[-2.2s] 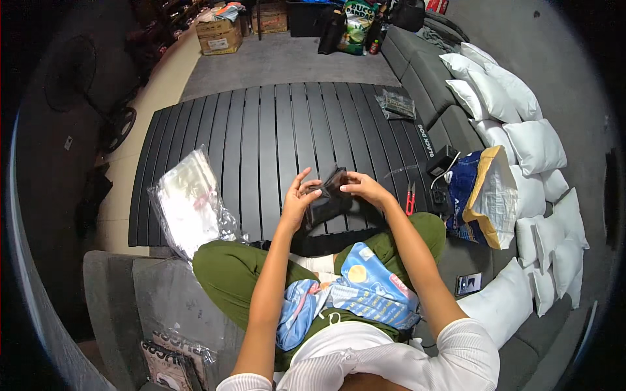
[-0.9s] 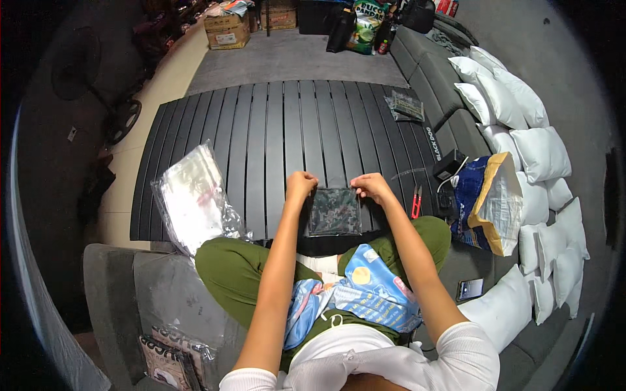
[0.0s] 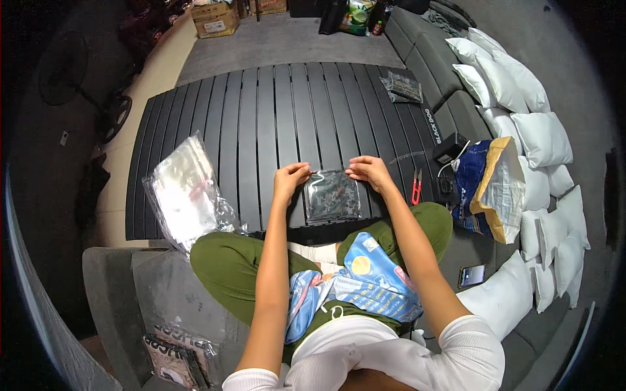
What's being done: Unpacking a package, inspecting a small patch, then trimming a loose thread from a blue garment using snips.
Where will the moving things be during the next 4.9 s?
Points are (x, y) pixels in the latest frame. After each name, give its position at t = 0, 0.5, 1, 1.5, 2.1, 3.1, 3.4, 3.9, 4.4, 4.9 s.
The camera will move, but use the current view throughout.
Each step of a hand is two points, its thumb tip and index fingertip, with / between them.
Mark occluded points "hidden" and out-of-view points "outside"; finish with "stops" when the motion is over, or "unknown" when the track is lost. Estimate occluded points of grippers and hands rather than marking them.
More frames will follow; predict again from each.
camouflage POLICE item in clear plastic sleeve: (332, 196) (333, 196) (333, 196) (335, 197) (334, 197) (340, 192) (340, 186) (334, 176) (328, 184) (329, 183)
left hand: (307, 167)/(308, 165) (306, 173)/(308, 170) (306, 183)/(305, 180) (304, 187)/(307, 184) (295, 193)/(304, 187) (315, 173)/(299, 172) (318, 170)/(312, 171) (290, 201)/(294, 194) (323, 181)/(317, 165) (328, 181)/(322, 165)
right hand: (354, 164)/(352, 164) (357, 171)/(355, 169) (356, 177)/(356, 175) (359, 180)/(358, 177) (364, 182)/(360, 178) (359, 171)/(360, 163) (361, 165)/(362, 159) (397, 167)/(395, 167) (337, 179)/(333, 164) (332, 183)/(330, 164)

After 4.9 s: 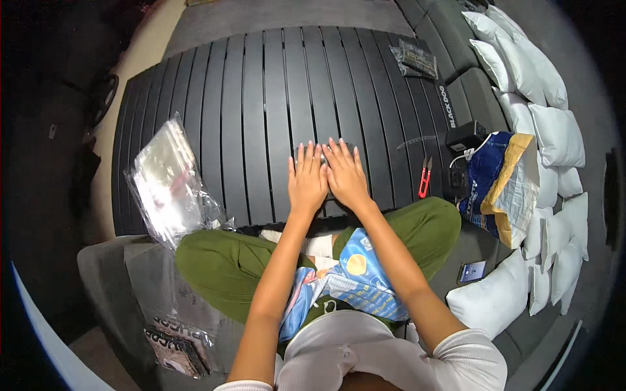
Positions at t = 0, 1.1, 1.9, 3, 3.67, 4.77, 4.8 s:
camouflage POLICE item in clear plastic sleeve: (326, 168) (333, 168) (341, 221) (332, 226) (336, 237) (335, 217) (340, 210)
left hand: (325, 165)/(319, 146) (293, 169)/(287, 159) (303, 211)/(314, 207) (298, 237)/(293, 203) (308, 283)/(275, 206) (297, 203)/(301, 184) (301, 200)/(299, 180)
right hand: (329, 166)/(327, 145) (381, 160)/(376, 153) (384, 195)/(378, 187) (370, 263)/(382, 261) (374, 271)/(380, 265) (367, 206)/(355, 194) (366, 201)/(357, 191)

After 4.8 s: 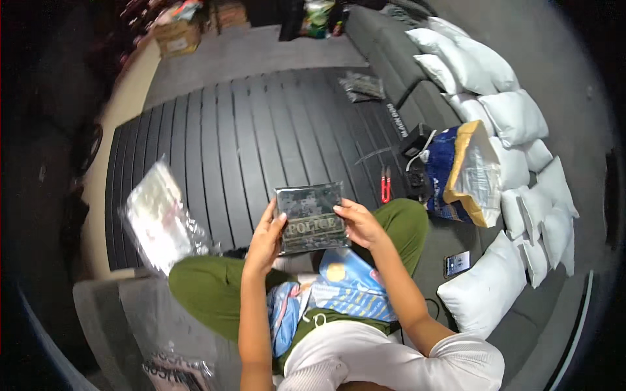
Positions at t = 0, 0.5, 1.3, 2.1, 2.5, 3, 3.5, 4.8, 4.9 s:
camouflage POLICE item in clear plastic sleeve: (311, 218) (311, 182) (366, 79) (371, 87) (366, 83) stops
light blue garment with dark trim: hidden hidden hidden hidden (480, 169) (433, 171) (435, 173) (538, 185) (532, 196)
left hand: (277, 214)/(274, 201) (290, 185)/(287, 181) (339, 176)/(332, 163) (338, 177)/(332, 164) (327, 167)/(325, 159) (438, 204)/(438, 202) (428, 207)/(426, 208) (472, 202)/(469, 159) (473, 209)/(477, 175)
right hand: (334, 208)/(325, 203) (325, 186)/(329, 171) (380, 80)/(383, 80) (351, 87)/(361, 76) (450, 148)/(448, 142) (425, 195)/(428, 191) (435, 187)/(431, 188) (570, 204)/(567, 178) (568, 205)/(563, 179)

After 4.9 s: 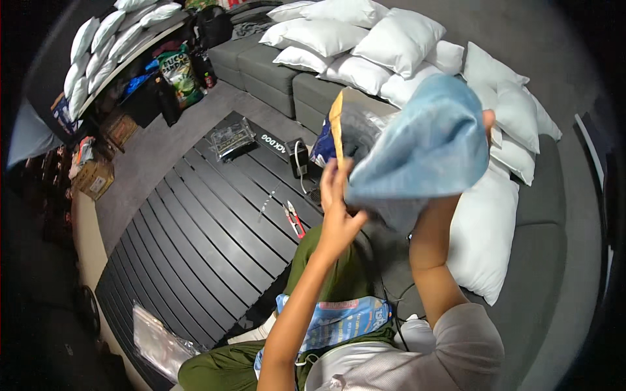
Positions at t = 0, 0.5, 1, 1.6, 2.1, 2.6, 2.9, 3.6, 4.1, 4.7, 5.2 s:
light blue garment with dark trim: (425, 147) (235, 274) (219, 278) (201, 348) (244, 367) (250, 355) (250, 368) (254, 366) (257, 371) (253, 367) (253, 368)
left hand: (369, 205)/(349, 170) (211, 295)/(221, 286) (231, 318)/(212, 307) (177, 373)/(173, 366) (215, 383)/(214, 376) (223, 382)/(226, 375) (235, 379)/(239, 369) (242, 363)/(240, 364) (245, 368)/(251, 367) (241, 365)/(246, 360) (241, 362)/(246, 358)
right hand: (489, 117)/(453, 94) (269, 209)/(259, 215) (250, 261)/(241, 243) (225, 274)/(232, 276) (231, 294)/(242, 305) (241, 282)/(247, 289) (240, 349)/(235, 329) (255, 361)/(254, 354) (251, 363)/(260, 360) (243, 352)/(243, 347) (248, 357)/(241, 355)

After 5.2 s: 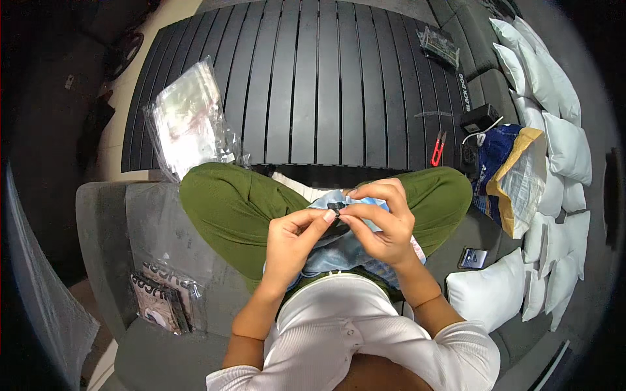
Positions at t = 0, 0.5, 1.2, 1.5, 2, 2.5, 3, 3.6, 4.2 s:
light blue garment with dark trim: (335, 233) (336, 233) (336, 227) (339, 233) (343, 234) (343, 234) (345, 226) (345, 235) (353, 227)
left hand: (330, 215)/(336, 214) (329, 214)/(336, 214) (351, 234)/(343, 227) (347, 222)/(355, 230) (338, 208)/(353, 225) (343, 206)/(356, 212) (359, 220)/(353, 203) (353, 212)/(371, 216) (361, 215)/(362, 206)
right hand: (347, 217)/(351, 210) (352, 214)/(357, 205) (356, 218)/(359, 215) (357, 217)/(359, 218) (354, 217)/(356, 218) (357, 209)/(357, 210) (365, 200)/(364, 202) (368, 209)/(368, 215) (368, 198)/(370, 200)

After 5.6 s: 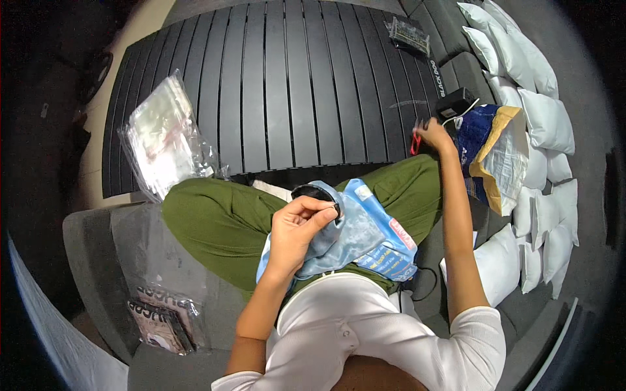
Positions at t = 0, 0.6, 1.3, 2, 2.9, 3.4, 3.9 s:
light blue garment with dark trim: (339, 227) (333, 232) (329, 242) (332, 239) (334, 234) (327, 234) (320, 229)
red thread snips: (417, 140) (409, 128) (343, 192) (355, 187) (372, 187) (359, 210) (350, 223)
left hand: (328, 214)/(326, 206) (323, 223)/(324, 210) (320, 220)/(311, 195) (324, 219)/(337, 220) (335, 220)/(333, 207) (319, 218)/(320, 215) (314, 251)/(313, 251)
right hand: (413, 126)/(427, 122) (407, 138)/(417, 137) (334, 211)/(326, 208) (334, 217)/(335, 216) (345, 218)/(369, 210) (334, 232)/(357, 222) (354, 238)/(355, 225)

